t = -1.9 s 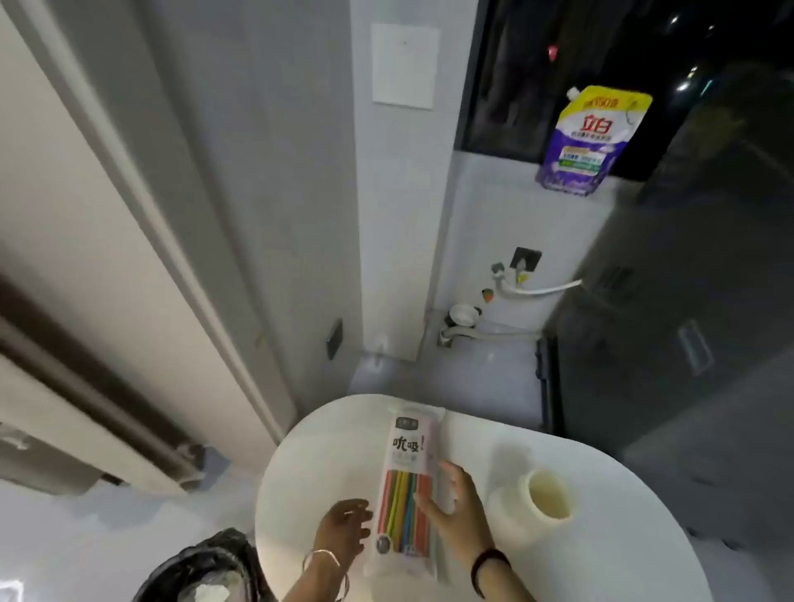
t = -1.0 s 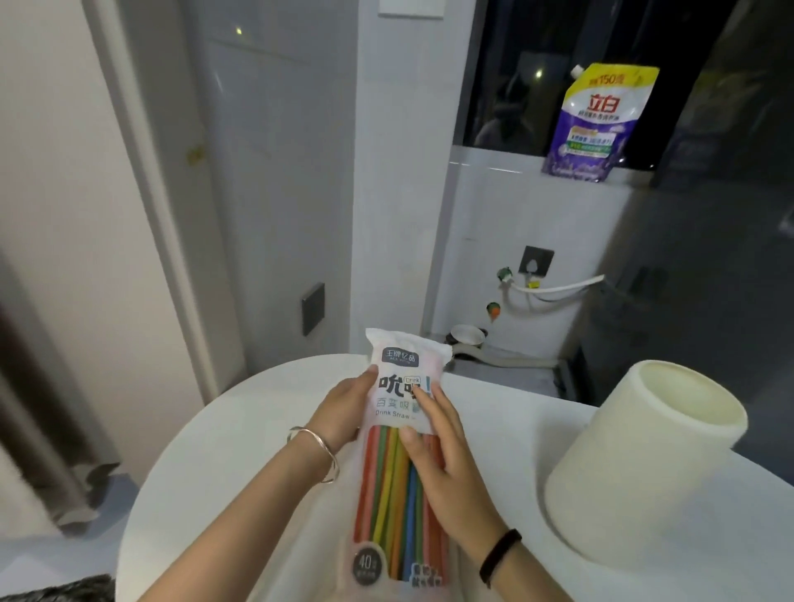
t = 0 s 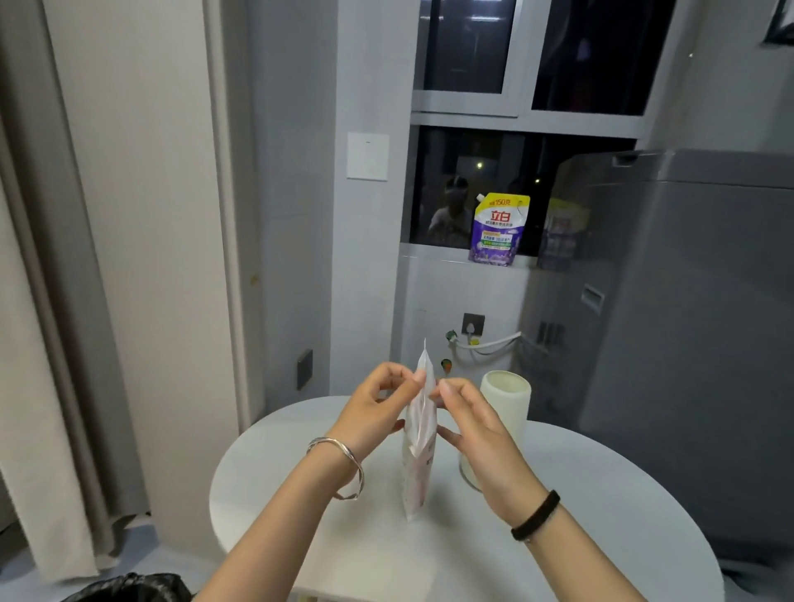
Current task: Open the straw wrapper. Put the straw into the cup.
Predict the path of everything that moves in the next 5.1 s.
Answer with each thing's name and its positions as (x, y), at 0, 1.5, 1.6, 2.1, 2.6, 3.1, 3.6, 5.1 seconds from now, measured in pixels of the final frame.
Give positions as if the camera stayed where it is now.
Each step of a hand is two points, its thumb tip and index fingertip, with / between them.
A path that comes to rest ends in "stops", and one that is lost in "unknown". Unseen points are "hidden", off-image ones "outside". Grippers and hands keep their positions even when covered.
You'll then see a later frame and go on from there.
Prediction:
plastic straw package: (419, 434) (411, 422) (410, 422) (408, 398) (375, 411) (366, 405) (332, 415) (329, 465)
left hand: (423, 370)/(419, 385) (413, 389)/(412, 413) (412, 386)/(410, 410) (373, 357)/(421, 412) (403, 377)/(430, 387) (456, 464)/(431, 434) (452, 460)/(434, 438) (412, 438)/(412, 433)
right hand: (441, 386)/(424, 397) (422, 400)/(411, 420) (420, 397)/(411, 416) (429, 365)/(430, 376) (450, 387)/(441, 386) (476, 444)/(450, 437) (469, 445)/(455, 427) (522, 427)/(508, 444)

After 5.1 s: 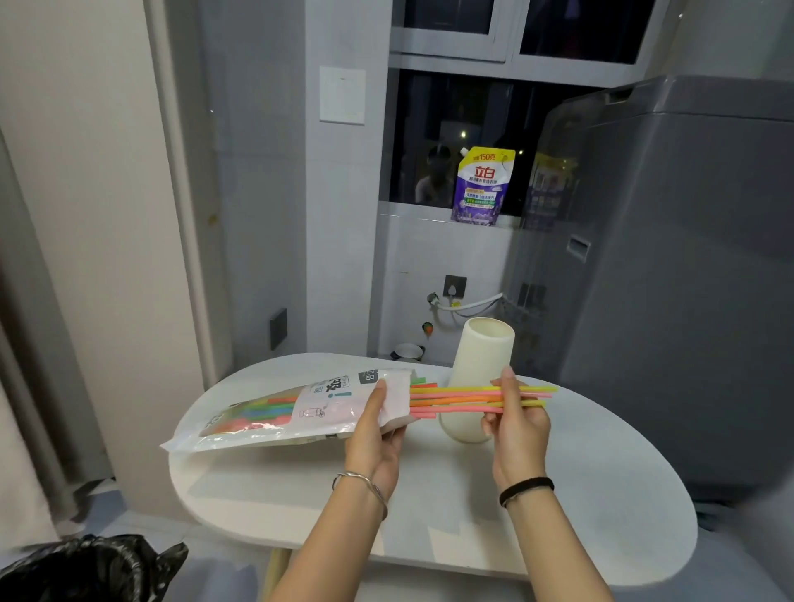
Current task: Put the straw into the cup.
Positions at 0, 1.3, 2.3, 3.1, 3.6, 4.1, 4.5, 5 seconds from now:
plastic straw package: (298, 413) (333, 363) (316, 374) (252, 367) (252, 366) (281, 366) stops
bunch of orange, yellow and pink straws: (459, 398) (593, 289) (668, 236) (533, 347) (540, 346) (599, 246) (535, 294) (506, 319)
left hand: (389, 384)/(389, 381) (423, 322)/(424, 325) (400, 329)/(408, 329) (352, 376)/(348, 375) (354, 369)/(350, 366) (375, 366)/(369, 363) stops
right hand: (506, 368)/(491, 386) (535, 280)/(530, 296) (621, 224)/(607, 239) (501, 357)/(513, 386) (499, 364)/(499, 382) (538, 259)/(529, 274) (492, 319)/(495, 323) (492, 316)/(505, 318)

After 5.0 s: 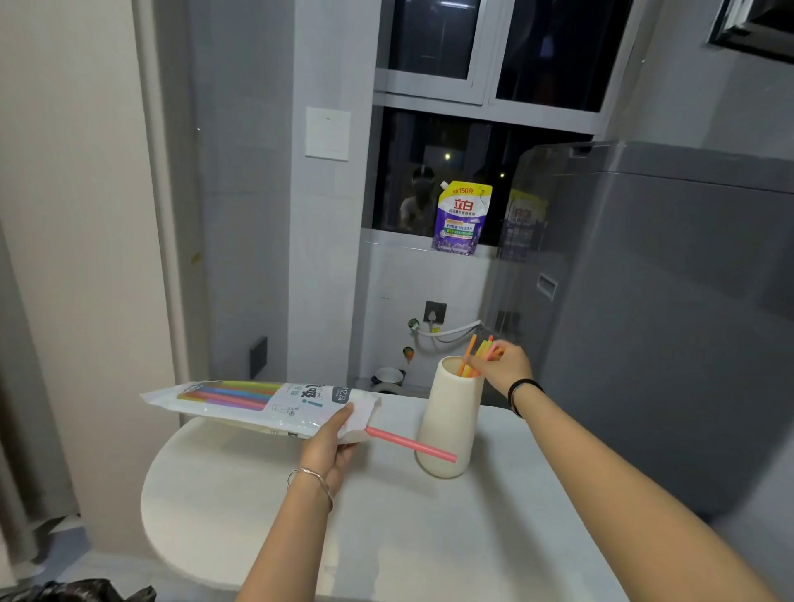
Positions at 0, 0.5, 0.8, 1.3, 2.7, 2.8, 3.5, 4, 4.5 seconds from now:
plastic straw package: (264, 408) (252, 396) (290, 375) (319, 370) (267, 447) (267, 446) (260, 425) (287, 418) (285, 417)
bunch of green, pink and orange straws: hidden hidden hidden hidden (419, 422) (433, 421) (536, 362) (533, 316) (475, 359)
left hand: (355, 408)/(351, 402) (349, 400)/(339, 394) (374, 417)/(361, 401) (400, 427)/(383, 407) (346, 413)/(346, 412) (343, 413)/(341, 411) (345, 391)/(345, 391) (362, 392)/(361, 391) (357, 391)/(355, 391)
right hand: (464, 356)/(476, 358) (457, 429)/(447, 427) (429, 440)/(404, 429) (425, 426)/(407, 413) (463, 389)/(455, 403) (471, 387)/(465, 401) (520, 335)/(510, 352) (513, 301)/(502, 322) (470, 327)/(478, 334)

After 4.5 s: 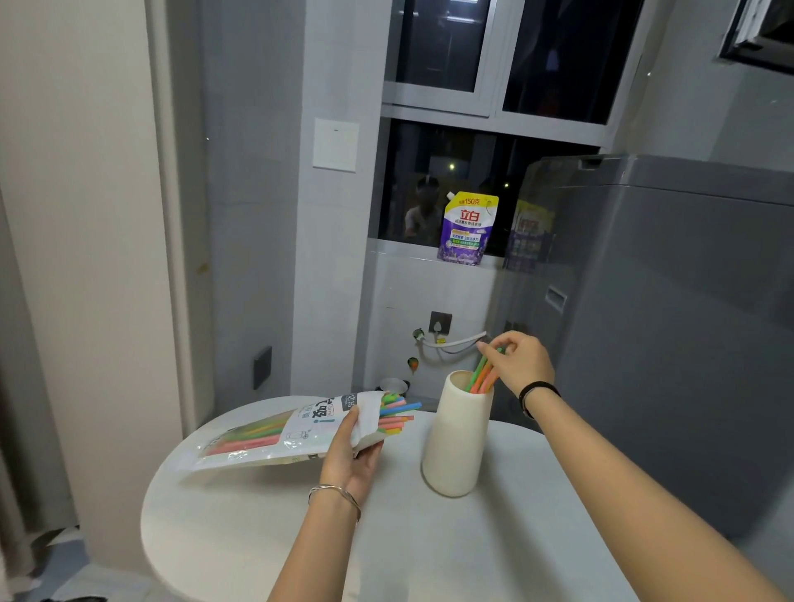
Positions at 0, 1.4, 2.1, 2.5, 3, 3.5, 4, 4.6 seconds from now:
plastic straw package: (289, 433) (282, 424) (286, 449) (280, 452) (283, 447) (288, 447) (286, 443) (291, 441)
bunch of blue, green and pink straws: hidden (418, 434) (425, 419) (447, 403) (478, 389) (553, 336) (551, 301) (476, 373)
right hand: (479, 341)/(487, 349) (437, 421)/(435, 432) (427, 400)/(422, 419) (440, 382)/(434, 387) (420, 381)/(417, 389) (513, 321)/(498, 341) (512, 298)/(499, 323) (471, 340)/(476, 342)

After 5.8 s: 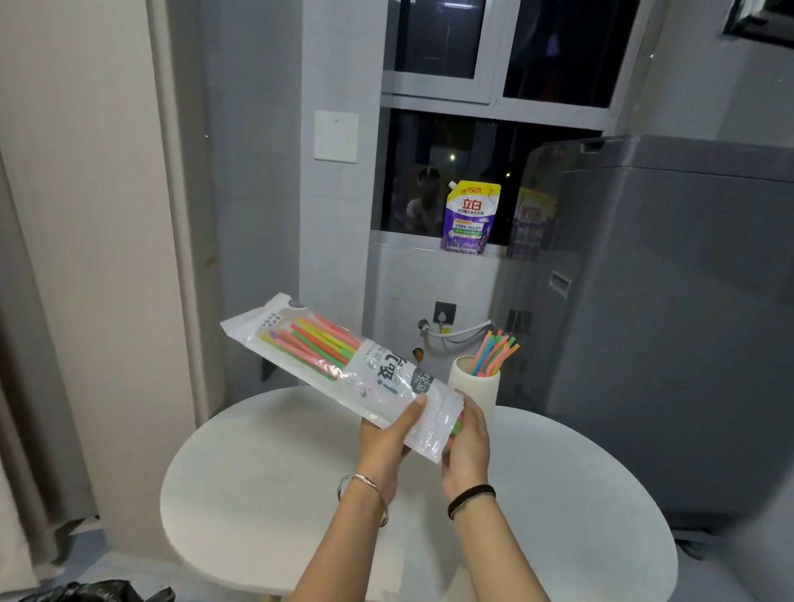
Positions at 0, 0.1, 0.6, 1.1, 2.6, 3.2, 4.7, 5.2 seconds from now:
plastic straw package: (347, 372) (341, 376) (306, 415) (305, 423) (305, 414) (308, 416) (278, 407) (296, 423)
bunch of green and coral straws: hidden (446, 430) (423, 409) (443, 398) (503, 301) (473, 351) stops
bunch of yellow, green and blue straws: hidden hidden hidden hidden hidden hidden (424, 421) (454, 423)
left hand: (423, 401)/(412, 386) (415, 397)/(409, 388) (369, 388)/(381, 385) (363, 391)/(374, 392) (373, 394)/(372, 391) (375, 396)/(371, 391) (356, 401)/(347, 403) (366, 404)/(365, 403)
right hand: (459, 400)/(448, 389) (458, 401)/(454, 399) (450, 387)/(451, 402) (470, 383)/(471, 396) (487, 292)/(489, 315) (479, 314)/(474, 304) (462, 404)/(458, 422) (483, 397)/(471, 411)

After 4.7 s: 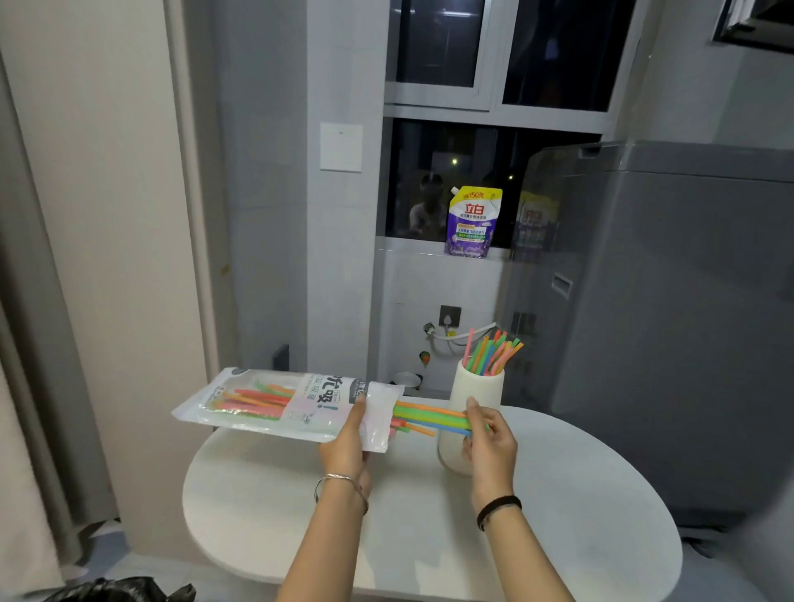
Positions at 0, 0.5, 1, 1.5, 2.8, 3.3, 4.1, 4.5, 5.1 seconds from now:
plastic straw package: (293, 407) (310, 422) (327, 419) (329, 413) (330, 411) (330, 409) (345, 356) (309, 378) (301, 417)
bunch of yellow, green and blue straws: (432, 418) (460, 420) (511, 420) (566, 332) (483, 350) (475, 360) (481, 352) stops
left hand: (367, 400)/(358, 404) (377, 403)/(376, 403) (391, 404)/(386, 400) (390, 397)/(392, 397) (390, 396)/(385, 395) (389, 396)/(385, 394) (413, 401)/(390, 391) (386, 397)/(365, 393) (368, 402)/(365, 404)
right hand: (468, 401)/(464, 418) (487, 395)/(477, 408) (487, 391)/(482, 405) (550, 313)/(534, 334) (476, 308)/(493, 281) (465, 331)/(469, 309) (446, 423)/(420, 415) (427, 424)/(427, 439) (428, 418)/(430, 428)

